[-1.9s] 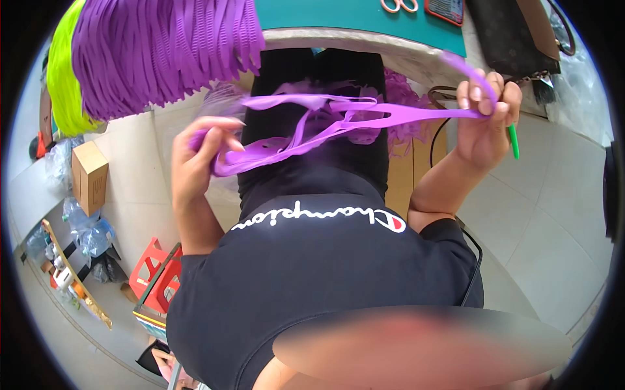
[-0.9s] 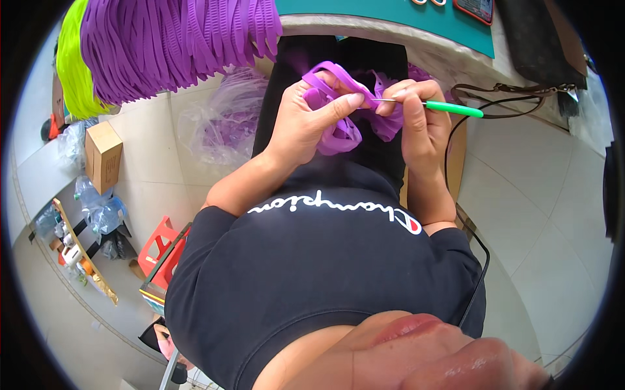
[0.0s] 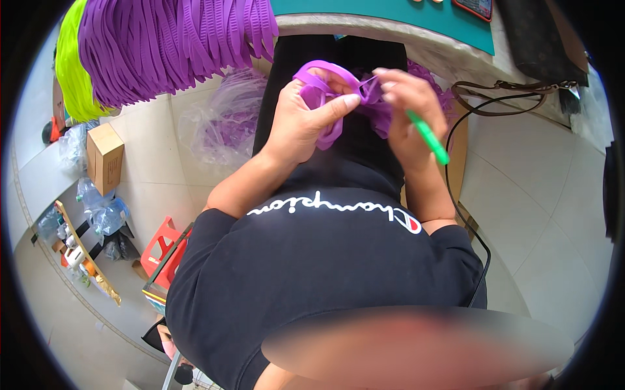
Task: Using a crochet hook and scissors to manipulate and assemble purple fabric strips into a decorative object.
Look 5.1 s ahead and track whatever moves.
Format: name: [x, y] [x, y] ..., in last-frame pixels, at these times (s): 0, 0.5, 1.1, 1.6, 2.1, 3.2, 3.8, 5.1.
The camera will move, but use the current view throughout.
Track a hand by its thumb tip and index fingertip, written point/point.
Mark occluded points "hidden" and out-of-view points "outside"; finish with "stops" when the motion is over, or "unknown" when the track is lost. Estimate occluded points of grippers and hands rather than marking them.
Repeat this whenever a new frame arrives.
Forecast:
green-handled hook tool: [422, 131] [558, 158] [432, 108] [386, 97] [443, 117] [430, 95] [419, 105] [510, 88]
bunch of joined purple straps: [342, 109] [326, 147] [340, 125] [337, 125] [350, 109] [364, 121] [360, 120] [380, 98]
single forked purple strap: [326, 68] [255, 83] [295, 85] [279, 92] [294, 66] [300, 82] stops
left hand: [354, 101]/[350, 85] [209, 179]/[219, 155] [315, 138]/[322, 92] [294, 147]/[303, 97] [279, 88]/[275, 75] [365, 103]/[367, 104] [360, 102]/[358, 95] [370, 124]/[366, 97]
right hand: [392, 89]/[394, 83] [559, 127]/[555, 123] [403, 93]/[397, 90] [366, 94]/[366, 90] [422, 92]/[428, 91] [417, 93]/[404, 96] [383, 95]/[385, 90] [495, 68]/[477, 53]

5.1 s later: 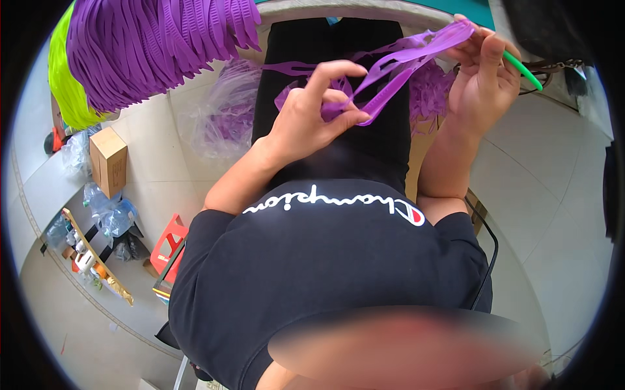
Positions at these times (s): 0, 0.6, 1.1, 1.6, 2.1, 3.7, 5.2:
green-handled hook tool: [518, 66] [446, 19] [419, 94] [388, 120] [528, 124] hidden outside
bunch of joined purple straps: [376, 80] [363, 80] [332, 81] [330, 77] [347, 81] [307, 92] [344, 77]
single forked purple strap: [291, 68] [291, 68] [291, 68] [291, 68] [291, 68] outside [287, 42]
left hand: [367, 109]/[362, 80] [355, 95]/[356, 99] [341, 83]/[346, 79] [340, 87]/[342, 82] [248, 83]/[255, 74] [249, 105]/[277, 98] [331, 72]/[335, 71]
right hand: [500, 45]/[479, 29] [423, 14]/[416, 15] [386, 88]/[379, 80] [360, 92]/[364, 84] [525, 93]/[523, 92] unknown

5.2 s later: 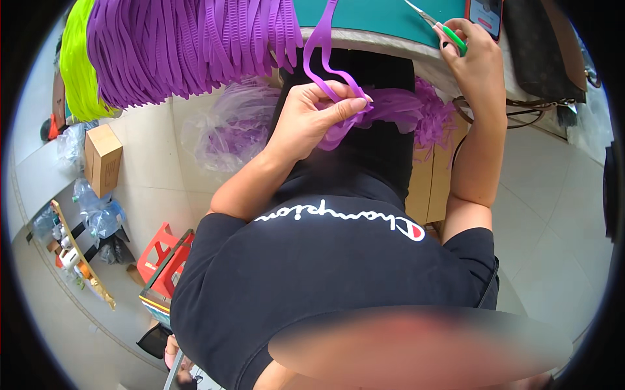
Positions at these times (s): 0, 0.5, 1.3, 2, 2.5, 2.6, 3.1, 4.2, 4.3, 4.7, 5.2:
green-handled hook tool: [450, 34] [409, 143] [401, 139] [395, 140] [397, 139] [397, 138] [399, 138] [398, 143] stops
pink-handled scissors: [433, 22] [386, 145] [382, 141] [376, 138] [379, 137] [379, 138] [381, 136] [378, 141] stops
left hand: [359, 104]/[361, 102] [354, 89]/[361, 87] [353, 93]/[353, 83] [360, 99]/[352, 88] [362, 103]/[352, 75] [362, 104]/[351, 74] [361, 103]/[351, 71] [359, 111]/[353, 72] [359, 112]/[353, 72] [359, 112]/[353, 73] [355, 116]/[350, 76]
right hand: [450, 41]/[452, 26] [393, 169]/[381, 150] [391, 159]/[369, 146] [373, 156]/[364, 135] [378, 155]/[366, 136] [379, 156]/[366, 136] [381, 156]/[366, 137] [379, 163]/[366, 142] [379, 165]/[365, 143] [382, 164]/[365, 142] [375, 163]/[363, 143]

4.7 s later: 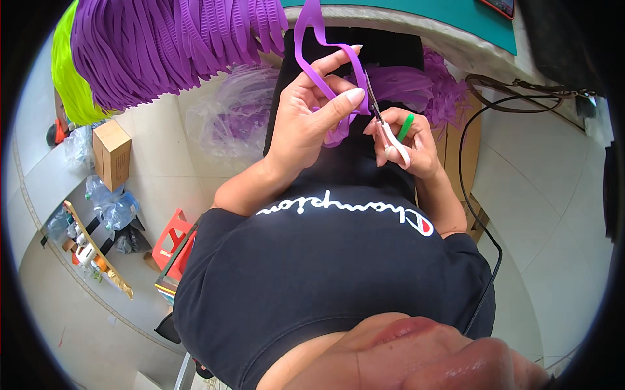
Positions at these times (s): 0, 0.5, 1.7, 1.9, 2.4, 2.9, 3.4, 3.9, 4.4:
green-handled hook tool: [405, 127] [404, 129] hidden hidden outside [530, 16] [462, 67] [429, 215] [513, 88]
pink-handled scissors: [384, 127] [379, 127] outside stops
bunch of joined purple straps: [383, 90] [379, 93] [378, 104] [331, 113] [317, 124] [358, 149] [352, 196] [373, 208] [356, 115]
single forked purple strap: [327, 55] [325, 59] [332, 25] outside hidden hidden hidden hidden hidden
left hand: [359, 97]/[352, 52] [355, 101]/[349, 56] [356, 144]/[370, 126] [282, 94]/[282, 67] [253, 121]/[238, 110] [299, 170]/[316, 154] [297, 217]/[314, 221] [382, 223]/[402, 159] [335, 104]/[366, 89]

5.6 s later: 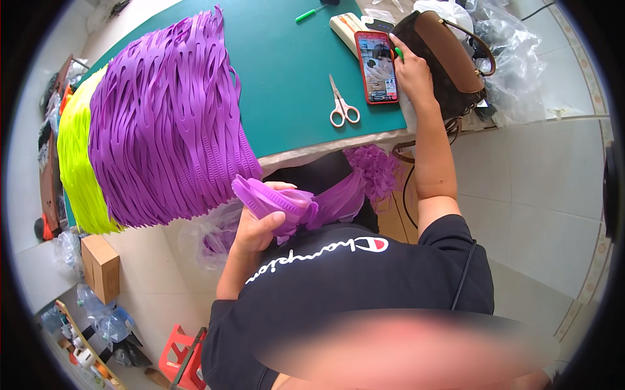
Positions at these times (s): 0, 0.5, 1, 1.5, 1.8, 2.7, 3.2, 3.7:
green-handled hook tool: [398, 53] [395, 51] [415, 70] [388, 99] [386, 98] [440, 107] [399, 121] [344, 164]
bunch of joined purple straps: [293, 207] [299, 207] [303, 206] [292, 198] [291, 195] [286, 200] [281, 197] [278, 186]
left hand: [281, 213]/[287, 187] [296, 208]/[293, 187] [293, 204]/[301, 175] [272, 185]/[284, 168] [269, 183]/[284, 168] [290, 199]/[288, 183] [264, 187]/[270, 171] [287, 181]/[276, 157]
right hand: [400, 57]/[394, 35] [395, 56]/[388, 35] [411, 69]/[412, 47] [395, 105]/[384, 75] [395, 103]/[386, 74] [443, 85]/[420, 79] [390, 101]/[391, 99] [327, 155]/[328, 159]

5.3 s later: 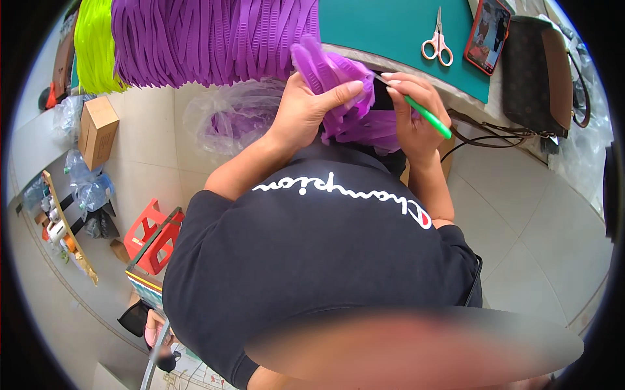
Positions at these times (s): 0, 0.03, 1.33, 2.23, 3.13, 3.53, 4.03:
green-handled hook tool: [421, 111] [423, 113] [422, 84] [430, 93] [445, 88] [440, 76] [399, 138]
bunch of joined purple straps: [340, 90] [340, 88] [355, 100] [361, 111] [359, 108] [353, 101] [339, 91]
left hand: [358, 85]/[357, 77] [360, 91]/[360, 82] [382, 132]/[364, 48] [383, 144]/[374, 63] [375, 137]/[368, 85] [369, 121]/[366, 110] [349, 73]/[350, 71]
right hand: [399, 86]/[403, 78] [405, 82]/[409, 76] [402, 69]/[397, 71] [390, 90]/[409, 84] [409, 76]/[431, 73] [405, 59]/[426, 58] [371, 108]/[375, 101]

